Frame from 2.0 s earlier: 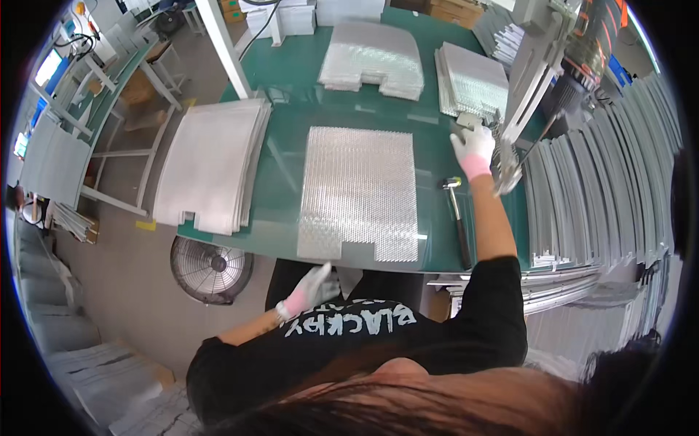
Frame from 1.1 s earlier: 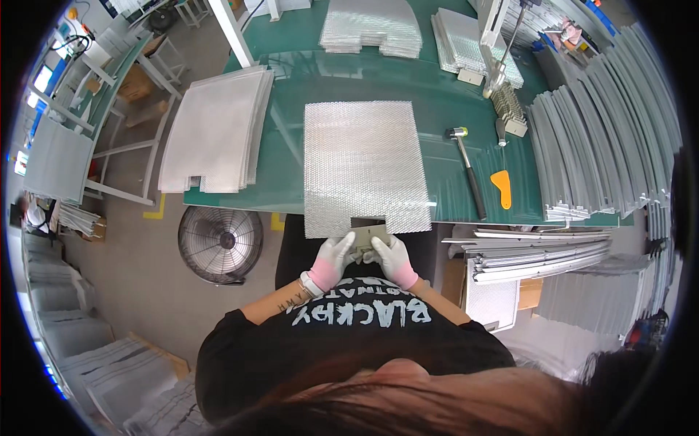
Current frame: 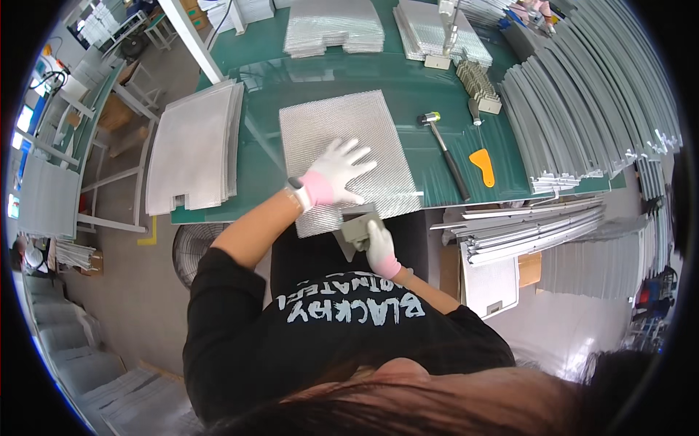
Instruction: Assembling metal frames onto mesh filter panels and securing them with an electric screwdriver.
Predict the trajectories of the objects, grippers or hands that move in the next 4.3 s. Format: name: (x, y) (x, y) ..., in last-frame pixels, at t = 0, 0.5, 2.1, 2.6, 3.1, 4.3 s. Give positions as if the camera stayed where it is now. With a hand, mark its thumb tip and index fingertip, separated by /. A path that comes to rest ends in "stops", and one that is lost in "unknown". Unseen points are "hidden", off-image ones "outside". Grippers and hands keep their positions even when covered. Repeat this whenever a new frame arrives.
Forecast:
notched metal mesh filter panel: (347, 158) (356, 174) (343, 152) (335, 132) (336, 124) (338, 119)
grey-green plastic latch: (359, 229) (397, 234) (343, 168) stops
aluminium frame strip: hidden hidden (512, 225) (491, 231) (366, 224) (407, 204)
left hand: (365, 196)/(375, 164) (388, 217)/(396, 189) (369, 184)/(377, 164) (352, 194)/(369, 173) (215, 197)/(241, 194) (295, 108)/(284, 98)
right hand: (373, 222)/(360, 232) (408, 226)/(397, 225) (400, 230)/(397, 218) (396, 240)/(395, 235) (490, 220)/(476, 214) (383, 125)/(391, 121)

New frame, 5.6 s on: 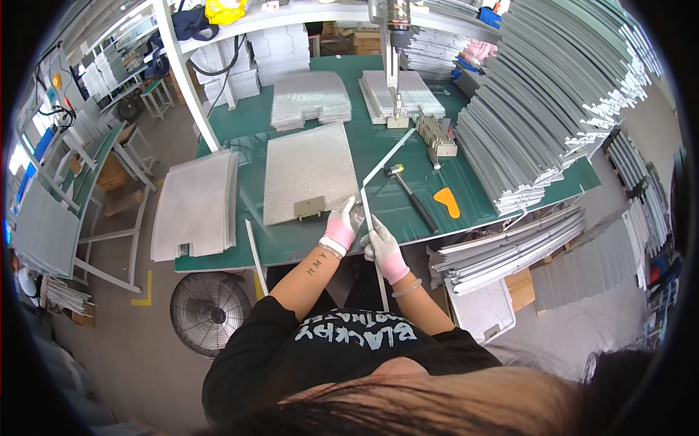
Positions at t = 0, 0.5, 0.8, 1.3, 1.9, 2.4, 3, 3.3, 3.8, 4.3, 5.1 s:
notched metal mesh filter panel: (311, 172) (311, 173) (314, 177) (315, 178) (280, 143) (291, 56) (304, 156) (306, 192) (300, 190) (325, 285) (329, 289)
grey-green plastic latch: (310, 207) (312, 206) (319, 211) (326, 221) (298, 231) (297, 156) (304, 213) (306, 228) (293, 214) (303, 226) hidden
aluminium frame strip: (377, 256) (380, 262) (388, 257) (387, 256) (379, 244) (366, 203) (364, 189) (356, 191) (347, 175) (365, 214) (374, 221)
left hand: (350, 198)/(353, 198) (354, 199)/(358, 197) (350, 218)/(359, 213) (276, 227)/(272, 205) (223, 240)/(222, 223) (239, 158)/(234, 154) (238, 184)/(237, 159) (251, 211)/(249, 200) (230, 201)/(230, 183) (282, 276)/(299, 254) (340, 241)/(345, 234)
right hand: (372, 232)/(370, 215) (371, 227)/(368, 210) (360, 200)/(360, 200) (373, 212)/(369, 208) (376, 197)/(372, 199) (366, 141)/(381, 153) (378, 156)/(374, 142) (369, 185)/(368, 179) (381, 153)/(377, 147) (424, 274)/(416, 265) (422, 258)/(407, 256)

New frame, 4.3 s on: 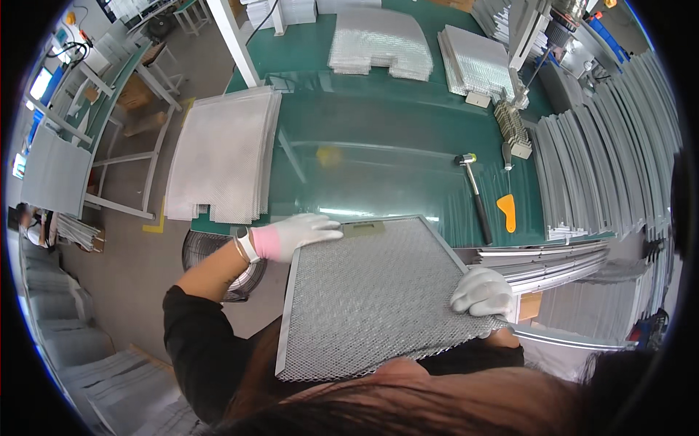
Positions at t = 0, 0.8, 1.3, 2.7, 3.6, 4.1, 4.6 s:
notched metal mesh filter panel: (371, 296) (373, 296) (387, 199) (371, 232) (364, 170) (362, 182) (358, 204)
aluminium frame strip: (448, 249) (448, 247) (470, 203) (454, 215) (445, 191) (458, 189) (452, 215)
left hand: (317, 257)/(341, 237) (391, 231)/(396, 219) (276, 217)/(269, 207) (312, 247)/(306, 211) (277, 175)/(264, 148) (278, 181)/(268, 153) (285, 172)/(282, 155)
right hand: (483, 330)/(476, 311) (490, 320)/(472, 302) (489, 170)/(473, 165) (482, 198)/(471, 200) (455, 132)/(494, 111) (470, 153)/(470, 127) (434, 175)/(393, 150)

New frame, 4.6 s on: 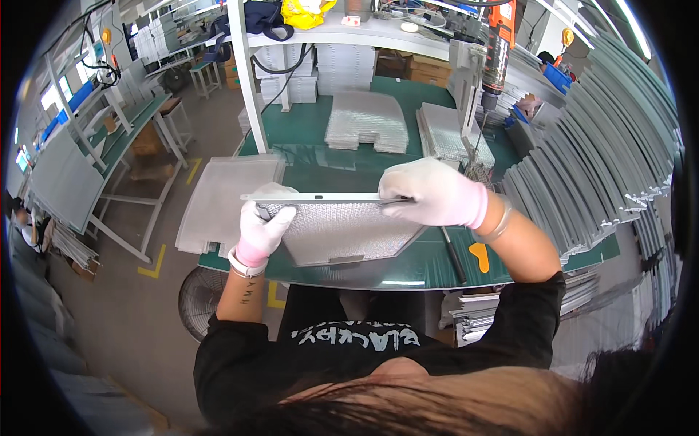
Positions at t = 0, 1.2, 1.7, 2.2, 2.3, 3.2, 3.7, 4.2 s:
notched metal mesh filter panel: (345, 231) (335, 223) (349, 184) (353, 194) (349, 192) (352, 193) (352, 188) (359, 185)
grey-green plastic latch: (346, 259) (336, 259) (313, 230) (307, 186) (307, 187) (309, 183) (310, 179) (318, 174)
aluminium frame strip: (415, 237) (409, 237) (408, 212) (362, 167) (359, 165) (360, 170) (360, 159) (368, 157)
mallet with black handle: (449, 245) (449, 245) (450, 242) (536, 230) (579, 217) (458, 229) stops
orange electric screwdriver with screw feeder: (497, 54) (497, 54) (497, 54) (497, 54) (497, 54) (497, 54) (501, 94) (498, 101)
left hand: (293, 209)/(292, 197) (279, 189)/(267, 170) (319, 139)/(323, 118) (431, 216)/(434, 189) (432, 213)/(429, 187) (444, 212)/(424, 207) (446, 197)/(435, 196) (447, 197)/(442, 196)
right hand: (398, 206)/(368, 187) (374, 201)/(341, 179) (457, 255)/(463, 239) (523, 264)/(542, 234) (553, 257)/(577, 226) (470, 233)/(481, 206) (524, 56)/(518, 53) (522, 71)/(507, 73)

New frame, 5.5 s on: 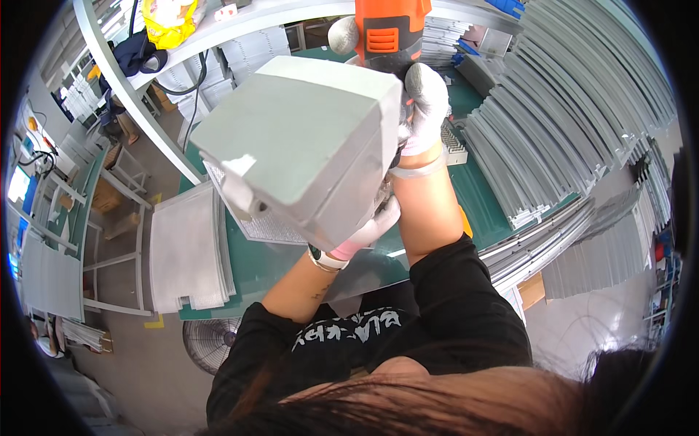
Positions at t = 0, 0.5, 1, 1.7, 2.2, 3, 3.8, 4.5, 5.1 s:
notched metal mesh filter panel: (262, 218) (277, 219) (302, 262) (372, 324) (375, 323) (370, 318) (325, 237) (536, 307) (492, 319)
grey-green plastic latch: hidden (232, 227) (264, 230) hidden hidden hidden (322, 164) (555, 344) (507, 342)
aluminium frame strip: (240, 228) (274, 197) (350, 241) (384, 313) (386, 312) (381, 299) (395, 223) (567, 281) (521, 306)
orange electric screwdriver with screw feeder: (391, 49) (419, 47) (419, 56) (439, 145) (418, 178) (415, 114) (470, 5) stops
left hand: (390, 197)/(388, 183) (384, 219)/(378, 212) (302, 331)/(300, 321) (358, 313)/(354, 301) (359, 313)/(355, 301) (358, 304)/(352, 288) (315, 160)/(299, 158) (219, 286)/(189, 277) (209, 281)/(183, 272)
right hand: (441, 68)/(345, 36) (450, 1)/(414, 6) (439, 20)/(393, 14) (426, 182)/(378, 120) (379, 250)/(354, 174) (377, 179)/(357, 136) (430, 137)/(414, 92) (545, 355)/(544, 352) (501, 351)/(501, 351)

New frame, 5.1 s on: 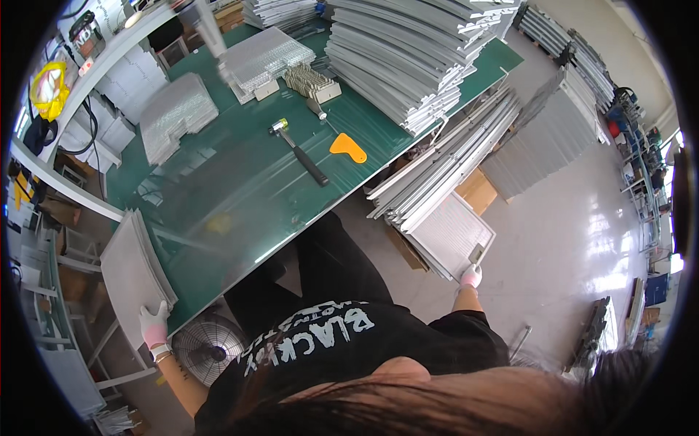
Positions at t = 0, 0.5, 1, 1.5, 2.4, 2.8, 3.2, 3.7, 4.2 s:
fine notched mesh sheet: (133, 278) (129, 279) (220, 216) (226, 212) (229, 210) (233, 211) stops
shiny notched mesh sheet: (176, 113) (176, 113) (176, 113) (175, 111) (203, 199) (211, 207) stops
left hand: (163, 304)/(142, 306) (96, 311)/(98, 302) (203, 183)/(191, 187) (169, 133)/(152, 135) (200, 243)/(174, 227) (205, 246)/(181, 231) (206, 248)/(182, 233) (204, 250)/(180, 236) (211, 250)/(190, 232)
right hand: (473, 263)/(475, 263) (456, 222)/(467, 213) (251, 202)/(241, 187) (203, 111)/(207, 97) (259, 208)/(249, 181) (261, 214)/(252, 189) (263, 217)/(255, 191) (262, 214)/(258, 190) (245, 73)/(254, 53)

